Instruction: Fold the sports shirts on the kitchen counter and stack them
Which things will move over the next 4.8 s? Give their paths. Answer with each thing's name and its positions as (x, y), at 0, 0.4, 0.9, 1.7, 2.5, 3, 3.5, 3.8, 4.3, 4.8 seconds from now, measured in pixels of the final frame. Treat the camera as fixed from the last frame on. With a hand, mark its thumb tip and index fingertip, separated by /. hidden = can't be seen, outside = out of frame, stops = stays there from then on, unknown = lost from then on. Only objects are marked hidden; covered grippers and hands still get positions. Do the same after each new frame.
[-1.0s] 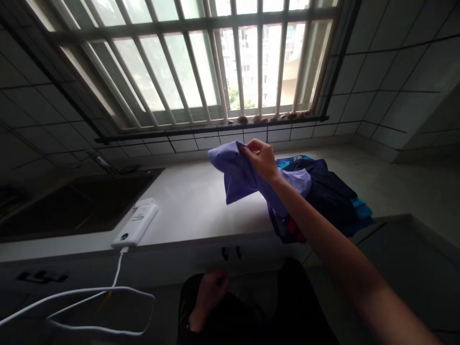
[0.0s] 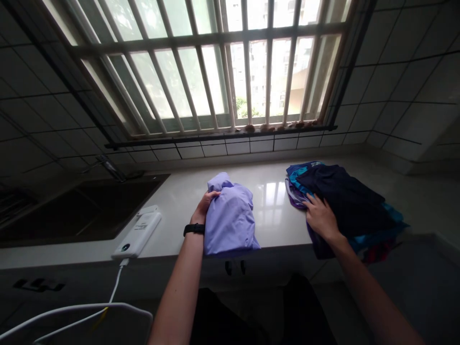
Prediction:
lavender printed sports shirt: (230, 217) (229, 218) (227, 217) (254, 204) (253, 212) (245, 209) (252, 195) (255, 196) (258, 204) (255, 198)
pile of dark multicolored sports shirts: (344, 206) (353, 205) (359, 200) (351, 199) stops
left hand: (223, 193)/(221, 191) (221, 192)/(219, 188) (220, 191)/(217, 187) (238, 174)/(239, 171) (244, 184)/(246, 181) unknown
right hand: (309, 209)/(300, 203) (307, 195)/(300, 187) (308, 184)/(305, 179) (265, 178)/(272, 178) (261, 173)/(245, 173) (256, 192)/(250, 183) (295, 167)/(301, 156) (276, 169)/(272, 158) (271, 180)/(280, 174) (277, 175)/(274, 164)

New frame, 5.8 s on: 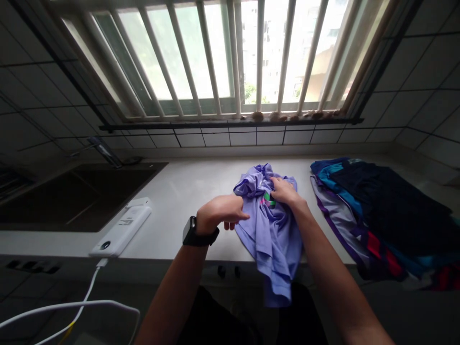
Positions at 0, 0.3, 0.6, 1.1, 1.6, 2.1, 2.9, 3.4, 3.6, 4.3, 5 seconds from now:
lavender printed sports shirt: (270, 222) (261, 236) (254, 227) (252, 227) (251, 227) (254, 226) (253, 226) (254, 226) (254, 227) (254, 224) (256, 224)
left hand: (248, 219)/(235, 222) (238, 191)/(241, 186) (215, 180)/(220, 174) (231, 192)/(231, 179) (225, 173)/(221, 180) (225, 173)/(217, 178) (247, 197)/(245, 192) (229, 178)/(227, 170) (244, 197)/(243, 179) (236, 183)/(229, 177) (231, 193)/(227, 180)
right hand: (273, 191)/(269, 179) (265, 193)/(261, 192) (289, 174)/(287, 173) (271, 177)/(279, 170) (271, 184)/(271, 186) (279, 167)/(284, 169) (270, 165)/(269, 170) (277, 165)/(268, 167) (276, 173)/(275, 176) (280, 167)/(272, 169) (271, 190)/(267, 186)

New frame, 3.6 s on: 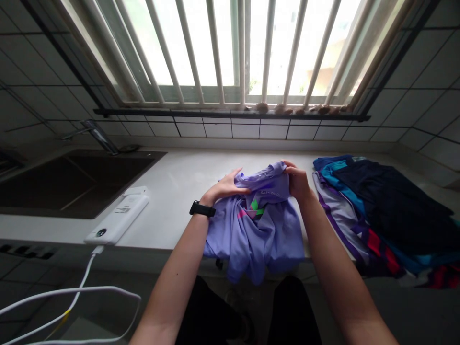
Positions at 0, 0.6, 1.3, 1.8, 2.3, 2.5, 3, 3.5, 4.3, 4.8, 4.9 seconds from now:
left hand: (245, 190)/(244, 172) (237, 176)/(230, 169) (232, 185)/(228, 172) (212, 168)/(207, 161) (218, 164)/(220, 169) (215, 163)/(217, 166) (212, 161)/(202, 147) (226, 184)/(228, 184) (236, 186)/(238, 181) (241, 192)/(239, 189) (239, 193)/(244, 188)
right hand: (281, 167)/(278, 170) (284, 160)/(275, 162) (272, 184)/(268, 180) (288, 178)/(291, 175) (264, 186)/(260, 182) (267, 183)/(266, 178) (273, 177)/(279, 175) (265, 181)/(260, 177) (271, 179)/(269, 176) (277, 180)/(276, 171) (277, 184)/(275, 180)

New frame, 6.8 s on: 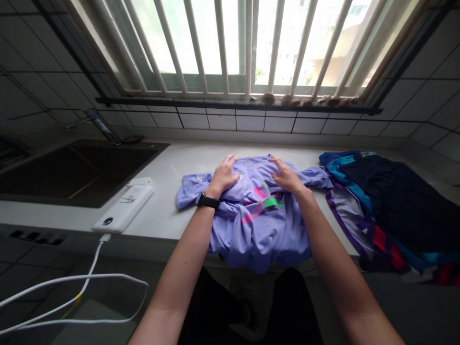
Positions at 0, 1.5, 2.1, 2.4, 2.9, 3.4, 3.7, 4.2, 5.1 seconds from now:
left hand: (238, 174)/(241, 162) (234, 196)/(229, 182) (221, 221)/(214, 224) (234, 198)/(237, 188) (241, 194)/(234, 190) (243, 188)/(238, 176) (242, 182)/(236, 179) (247, 182)/(245, 173) (245, 182)/(244, 175)
right hand: (272, 174)/(265, 163) (263, 188)/(266, 175) (280, 196)/(278, 183) (266, 197)/(268, 184) (276, 193)/(280, 192) (265, 183)/(267, 174) (260, 193)/(262, 181) (321, 182)/(332, 181) (317, 172)/(326, 164)

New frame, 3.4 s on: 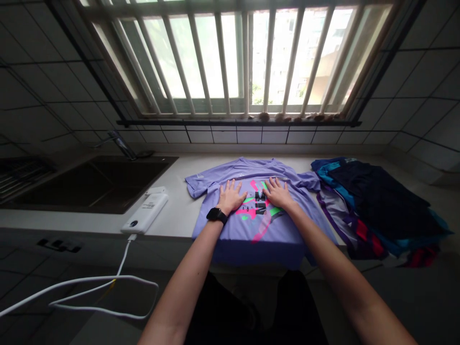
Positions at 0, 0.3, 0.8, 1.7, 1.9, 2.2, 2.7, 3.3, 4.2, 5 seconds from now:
right hand: (264, 188)/(265, 180) (260, 197)/(261, 187) (313, 185)/(322, 183) (308, 176)/(316, 169) (328, 178)/(339, 172) (309, 172)/(320, 170) (322, 177)/(337, 162) (303, 171)/(313, 171) (308, 175)/(317, 169) (290, 178)/(288, 177)

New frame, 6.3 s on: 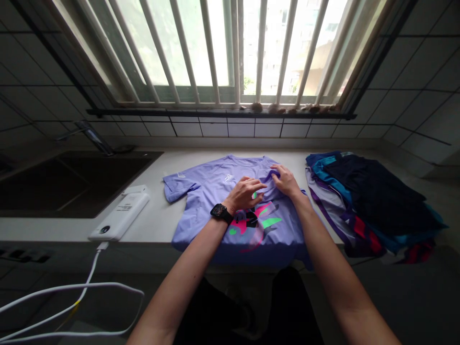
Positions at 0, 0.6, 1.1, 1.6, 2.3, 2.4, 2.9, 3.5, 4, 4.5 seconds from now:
left hand: (262, 194)/(267, 190) (184, 183)/(176, 180) (176, 174)/(176, 173) (205, 188)/(201, 187) (213, 187)/(211, 180) (213, 187)/(211, 180) (213, 187)/(210, 181) (207, 182)/(209, 174) (217, 181)/(214, 176) (212, 184)/(216, 175)
right hand: (272, 176)/(268, 169) (265, 183)/(264, 175) (265, 183)/(263, 176) (265, 183)/(263, 176) (265, 183)/(263, 176) (265, 184)/(262, 176) (265, 183)/(263, 176) (273, 175)/(271, 178) (273, 179)/(275, 176) (275, 179)/(275, 177)

